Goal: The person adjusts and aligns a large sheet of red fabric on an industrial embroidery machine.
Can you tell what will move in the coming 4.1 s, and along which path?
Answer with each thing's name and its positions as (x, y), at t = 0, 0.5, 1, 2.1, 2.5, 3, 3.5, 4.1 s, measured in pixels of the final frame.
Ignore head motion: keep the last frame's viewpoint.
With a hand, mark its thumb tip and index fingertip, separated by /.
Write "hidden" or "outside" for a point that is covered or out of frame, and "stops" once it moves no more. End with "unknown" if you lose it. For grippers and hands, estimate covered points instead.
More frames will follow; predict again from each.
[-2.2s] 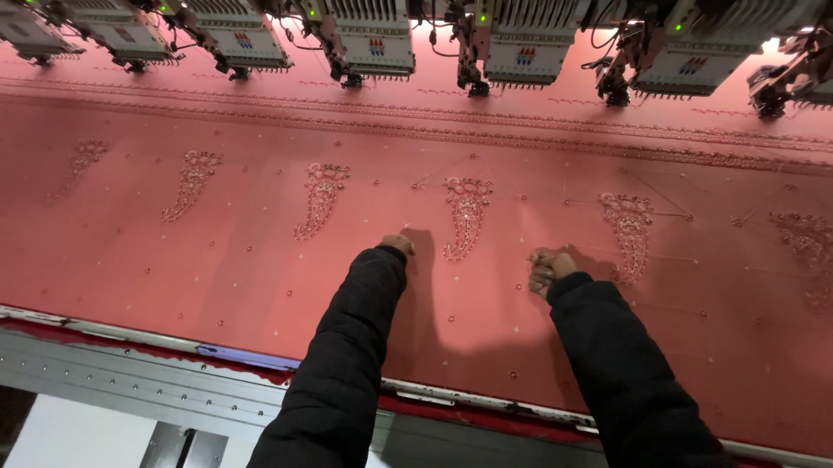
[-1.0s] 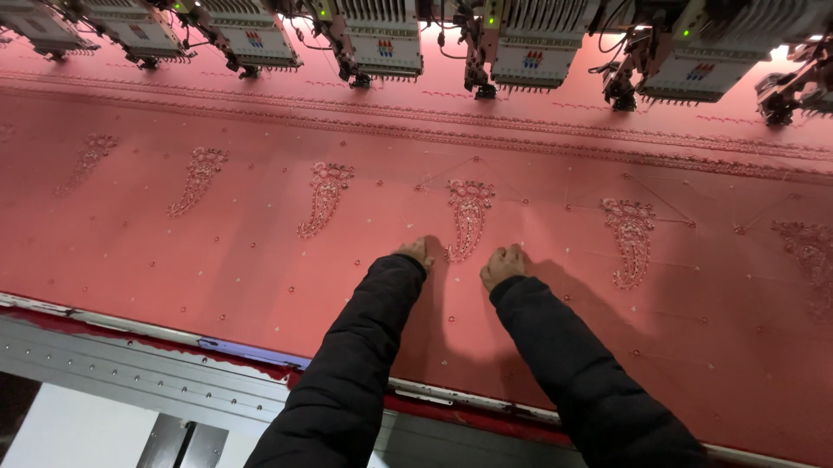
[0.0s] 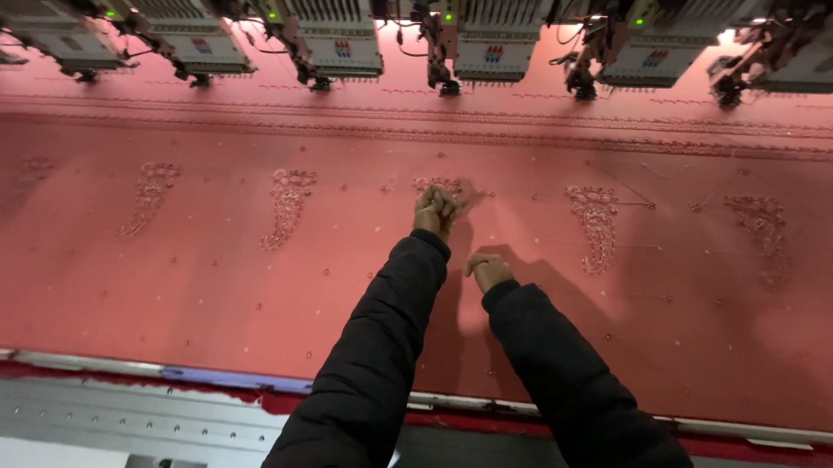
loose pink thread bunch: hidden hidden hidden hidden hidden (373, 229) (400, 204) (375, 204)
left hand: (440, 190)/(448, 196) (436, 217)/(444, 221) (461, 227)/(470, 234) (361, 231)/(367, 231) (366, 232)/(373, 231) (363, 234)/(372, 230) (395, 210)/(391, 215) (374, 207)/(372, 210)
right hand: (480, 273)/(464, 275) (506, 264)/(493, 259) (489, 197)/(480, 196) (495, 213)/(496, 216) (497, 210)/(494, 211) (466, 252)/(463, 252) (463, 245)/(453, 243) (477, 249)/(468, 248)

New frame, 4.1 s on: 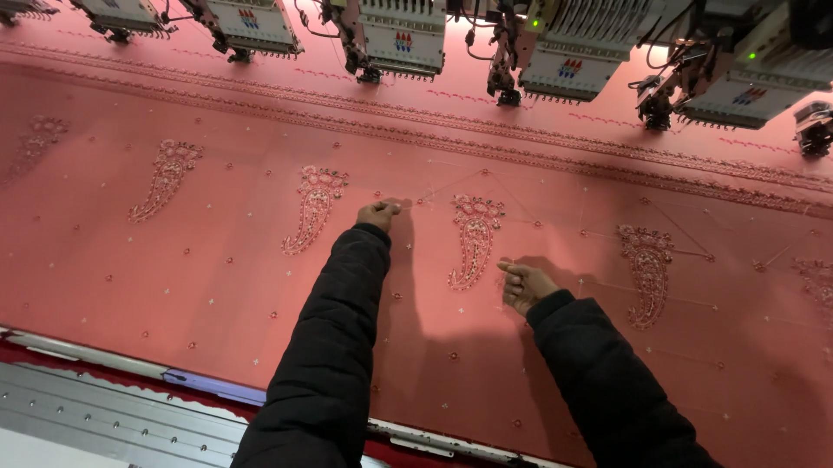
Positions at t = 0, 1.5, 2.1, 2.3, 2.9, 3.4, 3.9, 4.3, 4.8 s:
loose pink thread bunch: (402, 204) (412, 198) (457, 251) (435, 199) hidden hidden hidden hidden hidden
left hand: (401, 208)/(399, 210) (399, 233)/(404, 237) (458, 224)/(465, 222) (430, 211)/(430, 204) (451, 210)/(449, 200) (455, 216)/(462, 205) (476, 255)/(476, 245) (418, 202)/(420, 200) (423, 176)/(419, 174)
right hand: (508, 268)/(498, 265) (494, 276)/(484, 272) (469, 244)/(450, 261) (486, 237)/(486, 243) (496, 224)/(505, 215) (494, 220)/(489, 219) (513, 264)/(506, 271) (518, 259)/(508, 264) (520, 234)/(511, 234)

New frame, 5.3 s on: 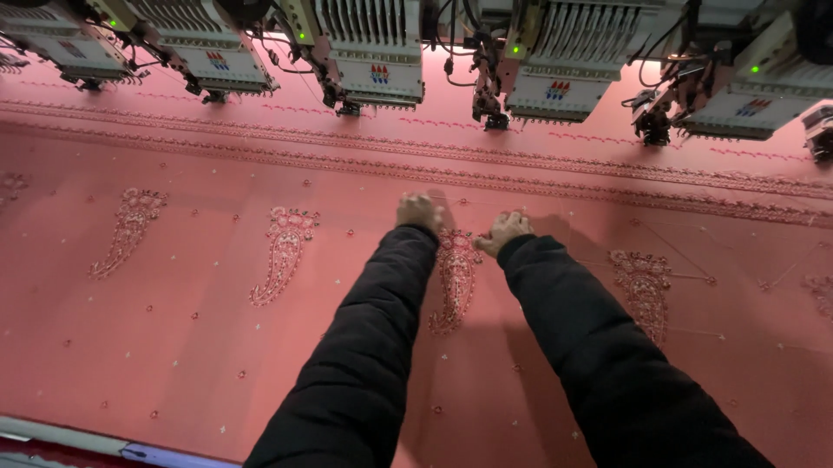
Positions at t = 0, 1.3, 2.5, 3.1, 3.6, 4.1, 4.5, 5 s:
left hand: (440, 210)/(425, 199) (421, 232)/(424, 237) (419, 206)/(410, 206) (413, 206)/(413, 206) (410, 274)/(421, 274) (423, 244)/(433, 239) (422, 240)/(431, 237) (443, 230)/(444, 224)
right hand: (472, 235)/(505, 216) (507, 257)/(497, 265) (485, 200)/(499, 191) (492, 196)/(490, 208) (451, 283)/(450, 292) (441, 203)/(457, 186) (444, 186)/(451, 183) (510, 242)/(500, 247)

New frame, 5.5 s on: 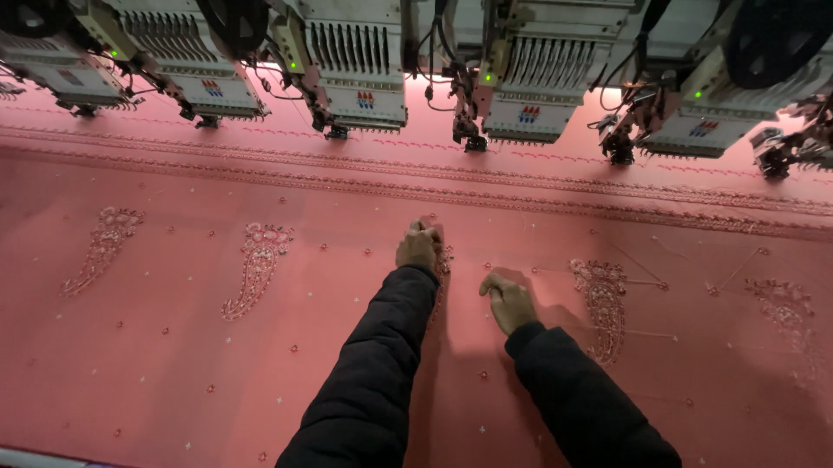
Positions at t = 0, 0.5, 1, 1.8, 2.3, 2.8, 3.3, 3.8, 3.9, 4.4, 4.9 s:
left hand: (437, 243)/(433, 239) (438, 240)/(436, 235) (436, 240)/(425, 224) (437, 243)/(434, 236) (416, 232)/(417, 230) (432, 244)/(430, 242) (421, 247)/(415, 227) (422, 248)/(421, 241) (425, 251)/(422, 243) (419, 258)/(419, 247) (400, 269)/(405, 268)
right hand: (495, 292)/(480, 294) (497, 296)/(481, 295) (492, 302)/(481, 304) (489, 304)/(481, 309) (486, 306)/(481, 310) (482, 308)/(478, 311) (475, 311)/(474, 311) (474, 310)/(472, 310) (471, 309)/(470, 309) (468, 310)/(465, 311) (473, 294)/(466, 296)

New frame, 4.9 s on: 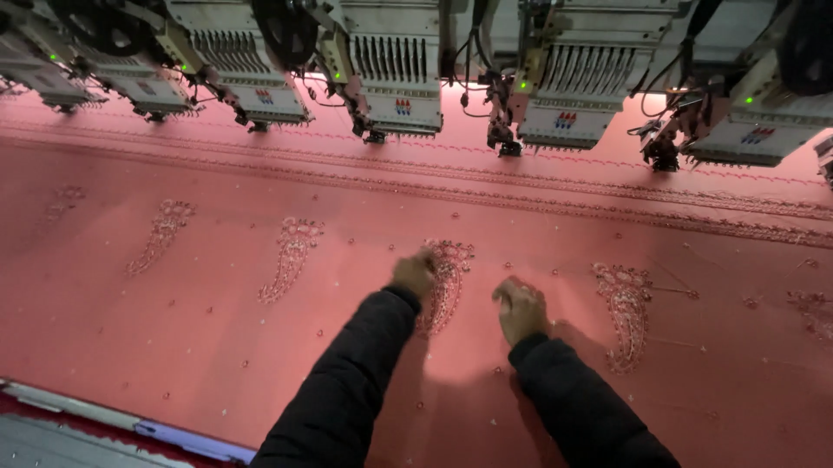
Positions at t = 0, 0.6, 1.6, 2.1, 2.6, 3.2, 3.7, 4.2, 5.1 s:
loose pink thread bunch: hidden (472, 311) (496, 315) hidden hidden hidden hidden hidden hidden
left hand: (430, 266)/(435, 266) (454, 303)/(466, 301) (458, 361)/(465, 339) (445, 374)/(427, 343) (431, 383)/(426, 353) (471, 407)/(453, 368) (484, 388)/(492, 381) outside outside
right hand: (503, 295)/(495, 295) (488, 321)/(483, 326) (482, 388)/(487, 340) (453, 435)/(453, 392) (442, 454)/(429, 418) (492, 438)/(471, 407) (559, 418)/(543, 394) (551, 426)/(531, 408) outside

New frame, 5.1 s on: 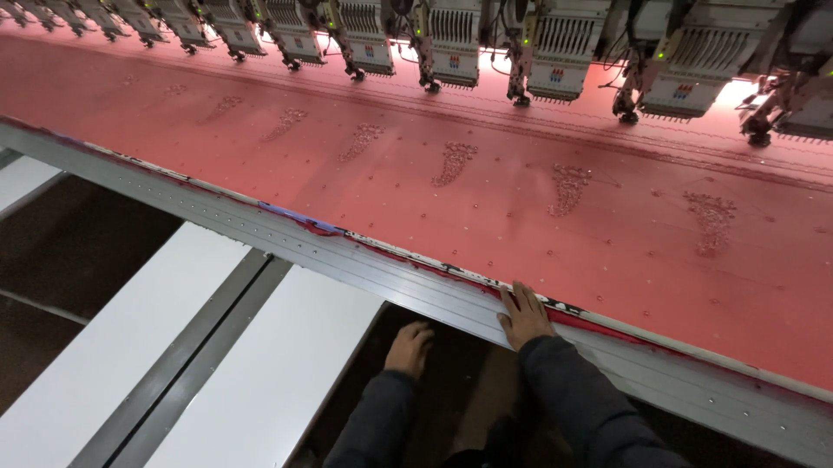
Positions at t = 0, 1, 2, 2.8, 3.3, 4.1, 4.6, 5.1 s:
left hand: (431, 343)/(433, 331) (519, 282)/(505, 281) (450, 353)/(448, 353) (486, 358)/(486, 345) (523, 311)/(524, 296) (535, 305)/(527, 288) (529, 315)/(526, 304) (521, 307)/(519, 307)
right hand: (498, 313)/(502, 287) (528, 324)/(523, 319) (470, 367)/(460, 369) (521, 370)/(512, 353) (557, 314)/(548, 300) (538, 303)/(550, 303) (537, 312)/(548, 305) (540, 313)/(543, 323)

